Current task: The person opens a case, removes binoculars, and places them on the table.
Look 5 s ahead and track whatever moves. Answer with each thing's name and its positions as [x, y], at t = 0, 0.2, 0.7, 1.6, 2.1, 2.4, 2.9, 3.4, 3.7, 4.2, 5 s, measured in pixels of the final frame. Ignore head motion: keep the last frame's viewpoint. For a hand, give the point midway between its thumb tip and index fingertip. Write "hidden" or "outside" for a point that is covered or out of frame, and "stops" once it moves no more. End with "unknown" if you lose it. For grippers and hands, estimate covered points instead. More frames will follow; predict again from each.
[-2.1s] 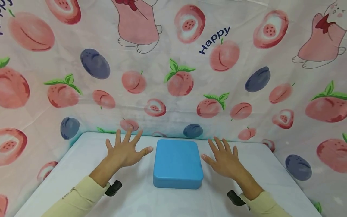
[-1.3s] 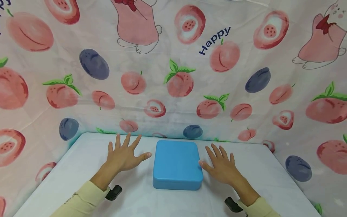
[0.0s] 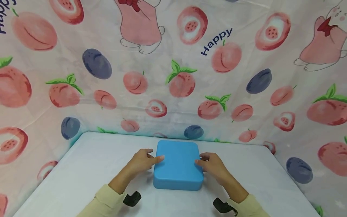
blue square case lid: [178, 160] [178, 160] [178, 160] [179, 160] [178, 160] [178, 159] [179, 160] [178, 159] [178, 158] [177, 157] [170, 152]
left hand: [158, 154] [160, 155] [161, 159] [161, 158] [161, 157] [160, 157] [162, 159] [161, 159] [161, 158] [160, 155] [150, 150]

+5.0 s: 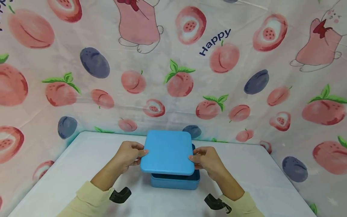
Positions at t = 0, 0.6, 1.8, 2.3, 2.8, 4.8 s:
blue square case lid: [168, 152] [157, 152] [137, 152] [129, 153] [122, 156] [100, 166]
left hand: [148, 150] [137, 150] [115, 150] [108, 151] [100, 154] [80, 165]
right hand: [191, 154] [182, 154] [163, 154] [155, 154] [148, 157] [125, 168]

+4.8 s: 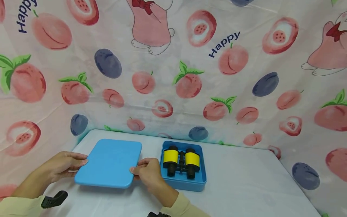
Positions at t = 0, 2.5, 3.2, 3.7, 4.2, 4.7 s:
blue square case lid: [111, 163] [106, 171] stops
left hand: [91, 161] [85, 166] [124, 155] [153, 155] [163, 157] [162, 158]
right hand: [133, 166] [132, 170] [147, 161] [168, 154] [177, 154] [178, 162]

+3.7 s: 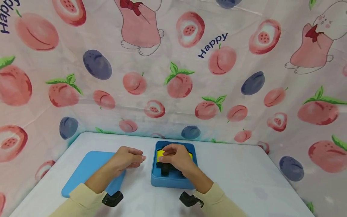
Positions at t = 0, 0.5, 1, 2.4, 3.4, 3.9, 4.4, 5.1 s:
yellow and black binoculars: [174, 160] [174, 160] [174, 160] [175, 158] [178, 152] [183, 153] [188, 153] [194, 152]
left hand: [146, 155] [156, 157] stops
right hand: [161, 154] [170, 154] [171, 162] [172, 158] [176, 153] [180, 153] [185, 153] [191, 152]

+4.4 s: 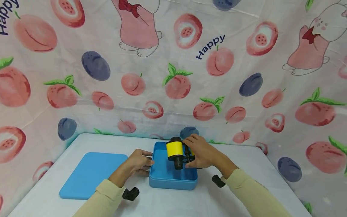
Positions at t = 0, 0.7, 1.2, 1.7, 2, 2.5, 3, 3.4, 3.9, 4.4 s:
yellow and black binoculars: [187, 153] [192, 153] [197, 154] [204, 154] [208, 155] [212, 155] [217, 155] [218, 155] [221, 155] [223, 156]
right hand: [184, 153] [189, 153] [194, 154] [201, 155] [205, 156] [210, 156] [214, 155] [215, 157] [219, 156] [220, 157]

